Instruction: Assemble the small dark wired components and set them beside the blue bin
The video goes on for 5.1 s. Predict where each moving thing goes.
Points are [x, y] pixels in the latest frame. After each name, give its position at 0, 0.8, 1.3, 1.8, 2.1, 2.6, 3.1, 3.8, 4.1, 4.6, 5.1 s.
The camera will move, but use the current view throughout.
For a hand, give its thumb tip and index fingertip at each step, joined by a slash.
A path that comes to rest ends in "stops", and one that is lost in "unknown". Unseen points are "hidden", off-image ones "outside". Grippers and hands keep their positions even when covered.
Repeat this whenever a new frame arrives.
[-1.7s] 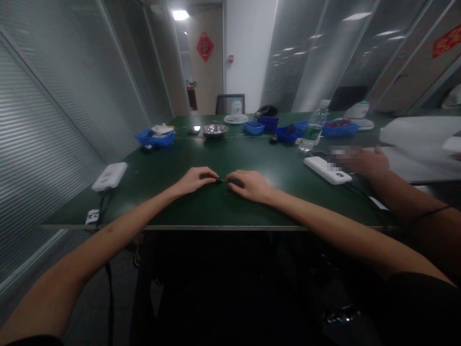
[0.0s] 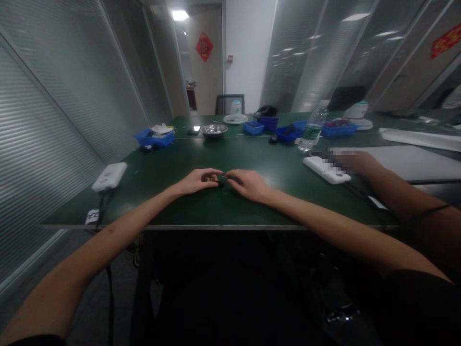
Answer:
small black component: [220, 183] [188, 167] [152, 164] [153, 164] [153, 164] [153, 164] [154, 164] stops
left hand: [218, 185]/[224, 174] [187, 170]/[189, 167] [150, 167]/[152, 159] [144, 167]/[143, 168] [143, 167]/[143, 166] [145, 162]/[144, 161] [152, 162]/[154, 161] [153, 165]/[153, 162] [154, 165]/[154, 162] stops

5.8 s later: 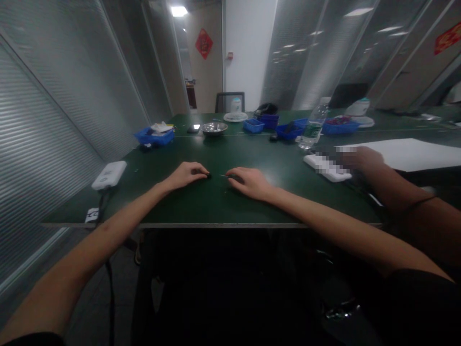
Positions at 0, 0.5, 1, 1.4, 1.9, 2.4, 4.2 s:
small black component: [208, 176] [215, 180] [216, 181] [216, 183] [218, 186] [216, 187] [153, 162]
thin metal pin tool: [224, 176] [223, 179] [222, 180] [221, 181] [219, 183] [217, 186] [223, 176]
left hand: [205, 177]/[208, 175] [213, 181]/[216, 177] [213, 182]/[217, 179] [213, 183]/[217, 181] [216, 190]/[220, 183] [215, 191]/[222, 183] [149, 161]/[145, 161]
right hand: [231, 181]/[226, 176] [230, 185]/[225, 180] [228, 185]/[223, 181] [228, 185]/[221, 182] [226, 189]/[218, 185] [227, 190]/[219, 187] [230, 182]/[225, 177]

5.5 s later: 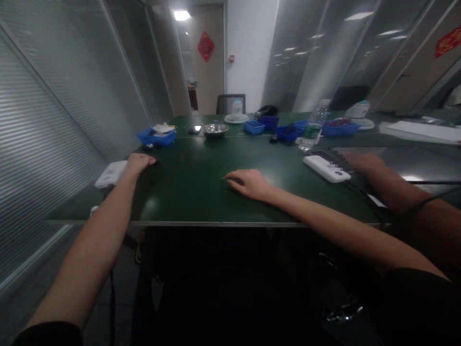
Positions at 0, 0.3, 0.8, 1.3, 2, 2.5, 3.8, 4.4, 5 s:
small black component: [156, 161] [156, 162] [157, 162] [159, 162] [220, 180] [221, 181] [156, 160] [156, 160] [165, 161]
thin metal pin tool: [223, 178] [222, 181] [230, 191] [230, 187] [229, 180] [230, 175] stops
left hand: [155, 161]/[154, 160] [155, 162]/[155, 160] [155, 163]/[157, 161] [159, 163]/[160, 161] [219, 181]/[223, 178] [218, 181]/[225, 174] [154, 161]/[157, 159] [156, 162]/[156, 158] [168, 163]/[168, 160]
right hand: [230, 183]/[225, 179] [229, 186]/[223, 182] [237, 193]/[234, 191] [237, 189]/[235, 189] [236, 184]/[233, 182] [236, 179]/[234, 176] stops

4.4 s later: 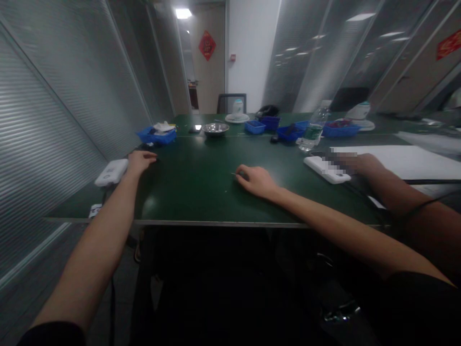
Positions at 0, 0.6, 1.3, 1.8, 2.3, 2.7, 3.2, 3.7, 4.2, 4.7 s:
small black component: [156, 159] [165, 160] [220, 178] [235, 184] [237, 186] [167, 159] [152, 161] stops
left hand: [156, 160]/[157, 156] [168, 162]/[168, 158] [218, 179]/[222, 175] [232, 186]/[238, 187] [234, 188]/[240, 187] [169, 162]/[171, 160] [146, 162]/[146, 155] [146, 160]/[145, 158] [152, 159]/[152, 159] [157, 161]/[154, 162]

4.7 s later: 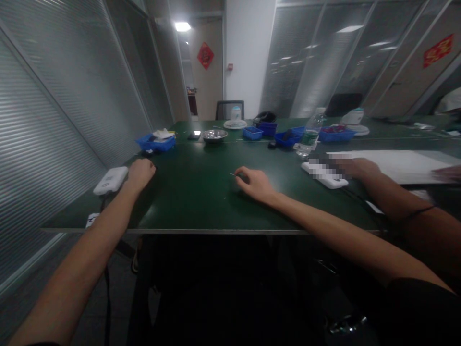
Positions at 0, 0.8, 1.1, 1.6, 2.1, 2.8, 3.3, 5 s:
small black component: [154, 168] [156, 168] [196, 174] [216, 187] [218, 188] [220, 188] [217, 185] [150, 168]
thin metal pin tool: [233, 174] [232, 177] [228, 179] [224, 186] [223, 186] [229, 179] stops
left hand: [156, 168]/[154, 170] [157, 168]/[157, 168] [194, 175]/[197, 174] [214, 188]/[219, 184] [216, 189]/[221, 186] [218, 190]/[223, 183] [215, 186]/[221, 183] [153, 167]/[150, 166]
right hand: [237, 179]/[236, 176] [236, 181]/[235, 178] [234, 185]/[231, 180] [232, 191]/[227, 186] [230, 191]/[225, 187] [233, 181]/[233, 179] stops

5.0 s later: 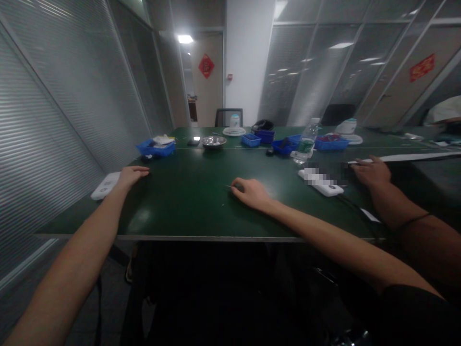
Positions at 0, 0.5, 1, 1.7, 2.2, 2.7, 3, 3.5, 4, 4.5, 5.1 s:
small black component: [148, 173] [199, 184] [217, 193] [219, 192] [218, 194] [208, 188] [165, 171] [150, 172] [149, 172] [173, 174] [216, 195]
thin metal pin tool: [228, 185] [224, 189] [223, 193] [223, 190] [220, 191] [226, 188] [227, 187] [226, 188] [226, 189] [225, 189] [222, 192]
left hand: [152, 172]/[149, 171] [198, 186]/[201, 181] [215, 193]/[218, 191] [216, 194]/[221, 191] [216, 197]/[222, 192] [206, 189]/[210, 187] [164, 174]/[164, 170] [150, 172]/[151, 170] [150, 173]/[151, 170] [173, 175]/[174, 174] [214, 194]/[216, 192]
right hand: [233, 189]/[233, 187] [230, 194]/[227, 188] [231, 197]/[226, 193] [229, 196]/[224, 190] [227, 197]/[222, 192] [231, 192]/[229, 189] [231, 193]/[229, 189] [232, 194]/[229, 189] [231, 194]/[229, 190] [231, 194]/[227, 189] [230, 197]/[225, 192]

